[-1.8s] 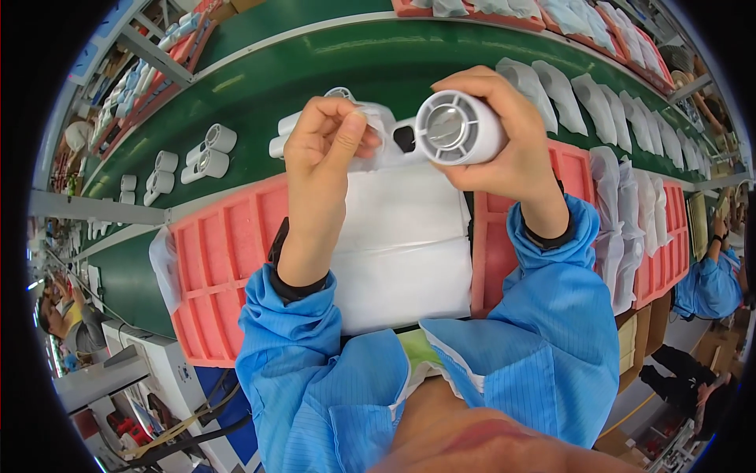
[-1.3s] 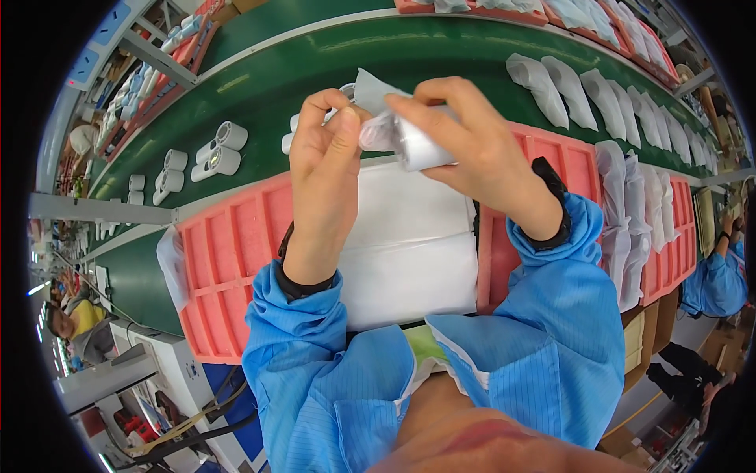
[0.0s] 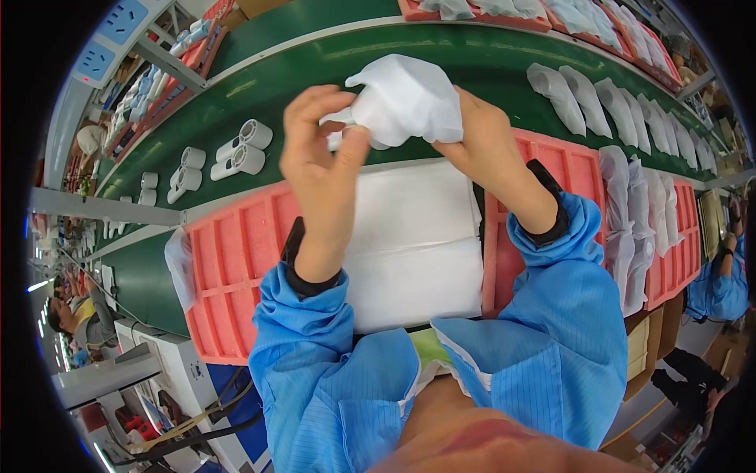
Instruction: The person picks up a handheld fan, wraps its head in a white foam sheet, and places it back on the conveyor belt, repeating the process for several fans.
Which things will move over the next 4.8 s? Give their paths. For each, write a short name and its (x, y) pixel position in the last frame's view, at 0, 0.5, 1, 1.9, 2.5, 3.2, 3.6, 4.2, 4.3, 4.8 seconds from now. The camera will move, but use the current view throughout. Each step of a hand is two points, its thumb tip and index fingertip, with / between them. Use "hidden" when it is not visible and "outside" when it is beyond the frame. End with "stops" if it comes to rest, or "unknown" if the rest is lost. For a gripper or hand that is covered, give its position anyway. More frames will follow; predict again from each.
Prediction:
white handheld fan: (404, 109) (399, 122) (426, 154) (577, 103) stops
white handheld fan: (335, 141) hidden hidden (379, 134) (466, 133) (379, 152) (321, 182) (297, 174) (298, 182) (505, 57)
white foam sleeve: (404, 101) (393, 116) (426, 154) (577, 103) stops
white foam sleeve: hidden hidden hidden hidden (363, 214) (327, 164) (311, 186) (289, 176) (325, 158) (506, 58)
left hand: (385, 136)/(344, 97) (387, 142)/(363, 133) (372, 114)/(372, 114) (454, 200)/(448, 197) (396, 137)/(395, 142) (409, 171)/(429, 153) (399, 153)/(392, 104) (399, 150)/(375, 127) (394, 153)/(376, 139) (447, 170)/(434, 160)
right hand: (421, 151)/(421, 111) (415, 161)/(420, 133) (445, 186)/(431, 162) (402, 148)/(407, 118) (500, 146)/(492, 73) (416, 148)/(409, 91) (393, 172)/(413, 105) (420, 146)/(421, 111) (414, 149)/(414, 119) (504, 81)/(515, 68)

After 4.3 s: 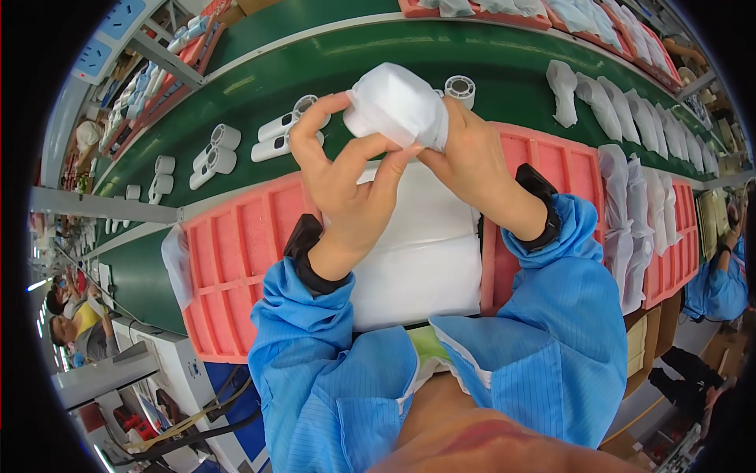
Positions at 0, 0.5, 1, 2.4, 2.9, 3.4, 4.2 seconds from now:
white handheld fan: (399, 109) (514, 54) (532, 80) stops
white handheld fan: (454, 93) (454, 93) (454, 101) (451, 107) (411, 127) (406, 99) (511, 87)
white handheld fan: (281, 145) (281, 145) (281, 145) (281, 145) (281, 145) (281, 145) (355, 127)
white foam sleeve: (399, 105) (514, 54) (532, 80) stops
white foam sleeve: hidden hidden hidden (430, 104) (407, 124) (406, 97) (511, 87)
left hand: (404, 143)/(388, 127) (452, 163)/(440, 153) (462, 196)/(452, 189) (426, 163)/(432, 122) (402, 155)/(370, 93) (385, 131)/(368, 120) (461, 210)/(452, 190)
right hand: (422, 141)/(423, 111) (508, 79)/(519, 66) (472, 105)/(470, 83) (424, 138)/(429, 72) (414, 190)/(394, 141) (416, 146)/(421, 118) (390, 140)/(389, 107)

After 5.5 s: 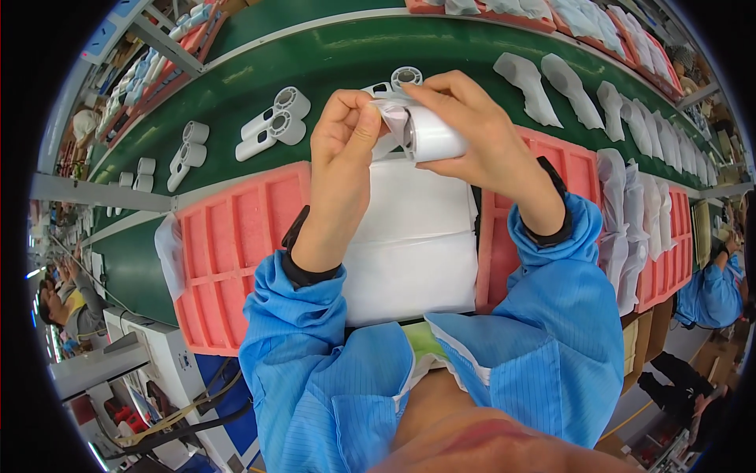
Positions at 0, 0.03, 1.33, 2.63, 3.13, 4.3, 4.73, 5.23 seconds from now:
white handheld fan: (423, 132) (421, 133) (390, 104) (560, 88) stops
white handheld fan: (392, 85) (392, 85) (392, 85) (443, 89) (479, 110) (441, 115) (430, 97) (459, 110)
white foam sleeve: (391, 124) (392, 124) (390, 101) (560, 88) stops
white foam sleeve: hidden hidden hidden hidden (438, 149) (439, 115) (428, 96) (447, 116)
left hand: (370, 100)/(376, 99) (372, 103)/(376, 102) (396, 131)/(378, 108) (453, 186)/(447, 182) (413, 125)/(413, 129) (429, 142)/(425, 90) (401, 131)/(375, 82) (377, 113)/(360, 105)
right hand: (432, 158)/(408, 93) (429, 159)/(406, 93) (420, 134)/(424, 100) (448, 97)/(460, 68) (479, 142)/(466, 83) (415, 137)/(442, 88) (426, 161)/(421, 117) (428, 172)/(409, 140)

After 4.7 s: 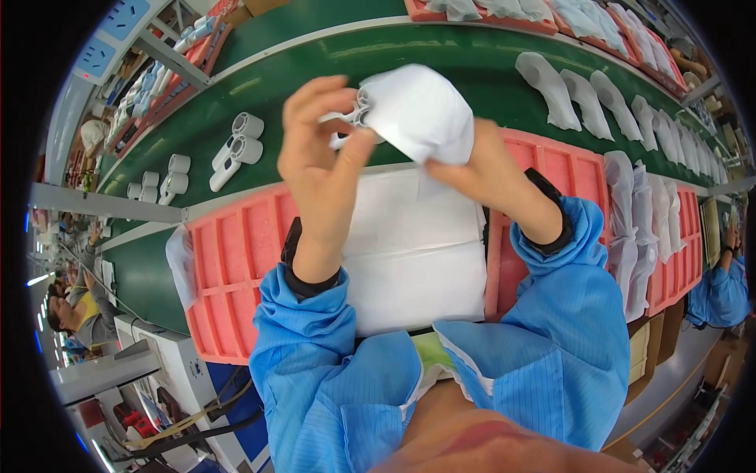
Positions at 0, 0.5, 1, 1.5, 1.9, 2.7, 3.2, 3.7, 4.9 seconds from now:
white handheld fan: (418, 115) (444, 133) (513, 73) (576, 99) stops
white handheld fan: (340, 138) (340, 138) (340, 138) (380, 128) (504, 125) (422, 150) (427, 121) (408, 100) (522, 82)
white handheld fan: (348, 110) (348, 110) (348, 110) (348, 110) (348, 110) (348, 110) (348, 110) (348, 110) (423, 104)
white foam sleeve: (418, 112) (430, 137) (514, 73) (576, 99) stops
white foam sleeve: hidden hidden hidden hidden (410, 177) (405, 137) (421, 120) (407, 95) (522, 82)
left hand: (397, 146)/(368, 97) (374, 127)/(356, 119) (461, 205)/(451, 194) (459, 199)/(454, 194) (422, 146)/(416, 146) (408, 148)/(413, 134) (426, 155)/(416, 104) (401, 137)/(358, 102) (462, 198)/(454, 191)
right hand: (427, 172)/(421, 128) (429, 184)/(409, 152) (509, 93)/(521, 73) (400, 133)/(407, 100) (545, 137)/(537, 73) (419, 166)/(399, 100) (414, 147)/(427, 86) (427, 142)/(427, 106) (450, 106)/(458, 72)

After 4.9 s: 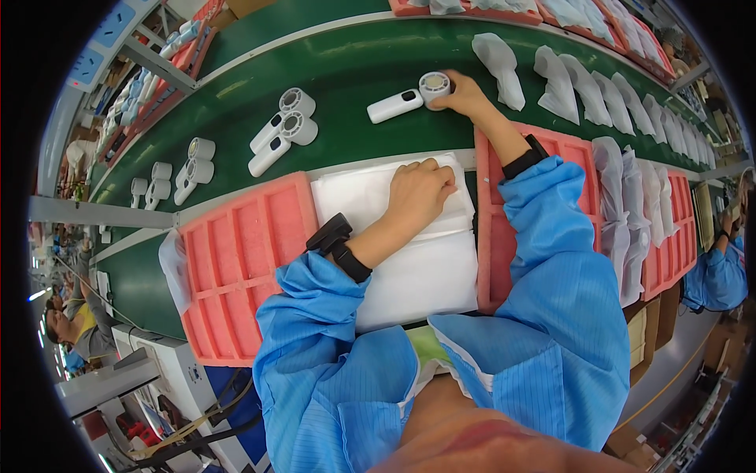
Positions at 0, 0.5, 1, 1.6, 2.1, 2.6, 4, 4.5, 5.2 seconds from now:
white handheld fan: (410, 98) (477, 103) (396, 144) (358, 118) (369, 111) (438, 56) (515, 77) stops
white handheld fan: (283, 142) (283, 142) (283, 142) (283, 142) (283, 142) (283, 142) (449, 119) (407, 127) (389, 126)
white foam sleeve: hidden (379, 163) (358, 112) (352, 109) (368, 107) (438, 56) (515, 77) stops
white foam sleeve: hidden hidden hidden hidden hidden hidden (385, 154) (372, 121) (387, 123)
left hand: (452, 190)/(444, 183) (387, 128)/(386, 129) (375, 133)/(374, 124) (391, 135)/(359, 85) (387, 134)/(371, 120) (406, 136)/(394, 125) (377, 128)/(379, 127) (402, 151)/(398, 129) (385, 152)/(354, 94)
right hand: (437, 99)/(444, 65) (511, 107)/(504, 50) (408, 159)/(383, 97) (404, 154)/(404, 91) (412, 133)/(415, 102) (454, 88)/(457, 74) (467, 135)/(467, 74) (404, 148)/(391, 87) (398, 168)/(390, 124)

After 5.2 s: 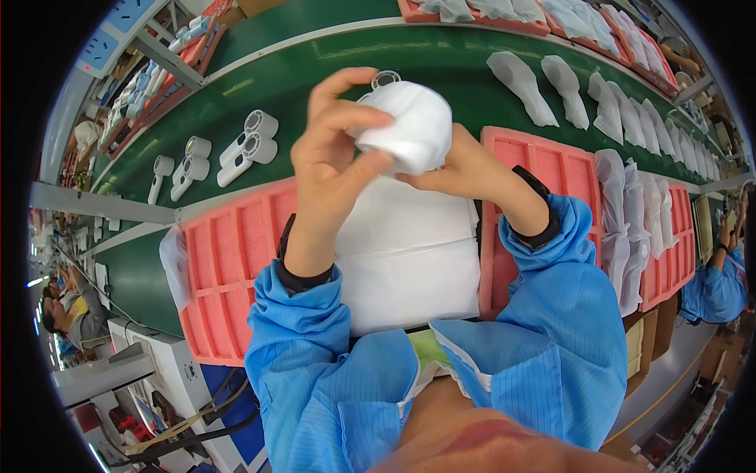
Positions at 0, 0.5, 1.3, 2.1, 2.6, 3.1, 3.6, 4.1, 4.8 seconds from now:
white handheld fan: (404, 130) (412, 103) (531, 92) stops
white handheld fan: (380, 84) (380, 84) (380, 84) (489, 107) (407, 145) (428, 113) (400, 90) (392, 130) (500, 82)
white foam sleeve: (404, 127) (410, 99) (531, 92) stops
white foam sleeve: hidden hidden hidden (398, 178) (378, 135) (426, 111) (400, 87) (392, 130) (500, 82)
left hand: (397, 156)/(369, 97) (387, 132)/(373, 121) (457, 201)/(449, 194) (406, 144)/(404, 144) (368, 124)/(367, 113) (421, 153)/(407, 97) (374, 127)/(346, 92) (347, 110)/(335, 102) (456, 207)/(446, 192)
right hand: (405, 173)/(400, 129) (419, 149)/(419, 117) (424, 93)/(429, 52) (511, 115)/(523, 52) (421, 159)/(391, 103) (416, 141)/(437, 77) (426, 141)/(429, 106) (423, 162)/(416, 135) (374, 132)/(370, 98)

